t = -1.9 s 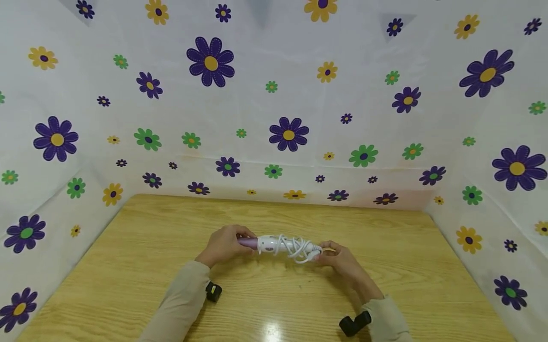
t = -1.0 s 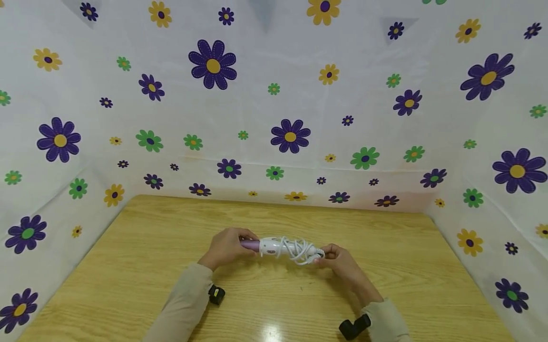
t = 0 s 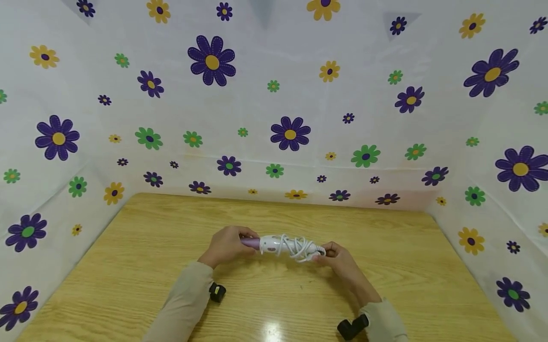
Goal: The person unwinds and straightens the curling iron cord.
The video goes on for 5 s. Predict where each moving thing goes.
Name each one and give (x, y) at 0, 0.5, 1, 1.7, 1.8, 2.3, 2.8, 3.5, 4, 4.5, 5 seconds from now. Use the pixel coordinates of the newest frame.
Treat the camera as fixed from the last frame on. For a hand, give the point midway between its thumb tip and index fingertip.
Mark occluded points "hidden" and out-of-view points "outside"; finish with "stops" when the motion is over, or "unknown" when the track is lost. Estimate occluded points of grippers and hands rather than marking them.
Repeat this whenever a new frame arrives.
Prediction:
white and purple curling iron with cord: (271, 245) (270, 244) (270, 243) (267, 239) (267, 239) (263, 243) (259, 244) stops
left hand: (260, 243) (259, 242) (259, 242) (256, 240) (256, 239) (252, 241) (248, 242) stops
right hand: (316, 252) (316, 251) (315, 249) (315, 246) (315, 248) (328, 240) (346, 233) (358, 246) (366, 246) (344, 247) (325, 252)

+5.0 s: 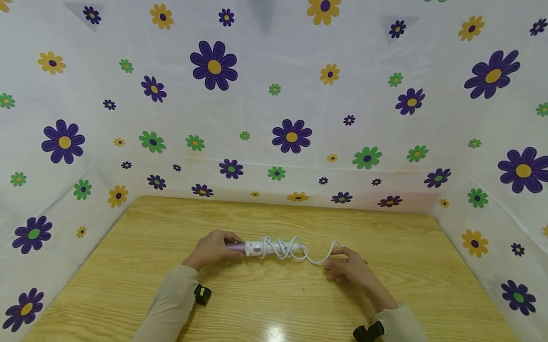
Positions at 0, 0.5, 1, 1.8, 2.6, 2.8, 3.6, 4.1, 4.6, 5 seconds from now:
right hand: (328, 254) (328, 245) (337, 233) (359, 243) (341, 237) (331, 235) (306, 244) (305, 254) (314, 260) (315, 256)

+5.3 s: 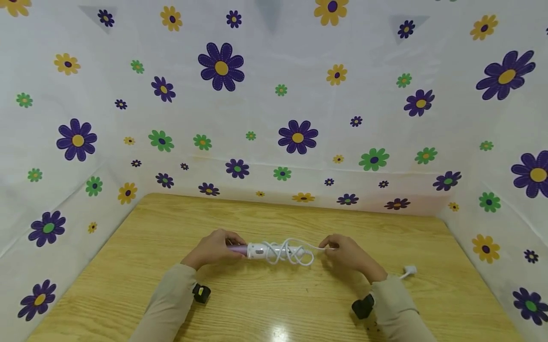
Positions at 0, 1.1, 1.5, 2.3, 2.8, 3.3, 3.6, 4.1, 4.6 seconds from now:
right hand: (323, 247) (342, 257) (344, 262) (328, 250) (308, 254) (303, 258) (304, 262) (309, 259) (315, 243)

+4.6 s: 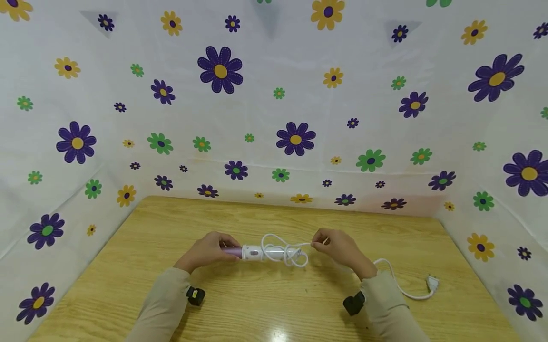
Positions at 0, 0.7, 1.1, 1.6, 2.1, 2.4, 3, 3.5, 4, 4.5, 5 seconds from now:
white and purple curling iron with cord: (254, 253) (247, 249) stops
left hand: (243, 251) (237, 249) stops
right hand: (313, 243) (320, 260) (322, 263) (311, 256) (283, 255) (274, 256) (274, 264) (292, 261) (306, 249) (312, 236) (317, 239)

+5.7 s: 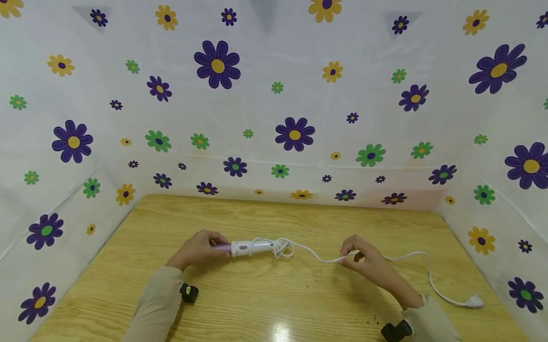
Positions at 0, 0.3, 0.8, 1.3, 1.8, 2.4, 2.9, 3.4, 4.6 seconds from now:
right hand: (339, 256) (345, 263) (341, 265) (344, 260) (321, 245) (295, 251) (291, 253) (293, 255) (314, 253)

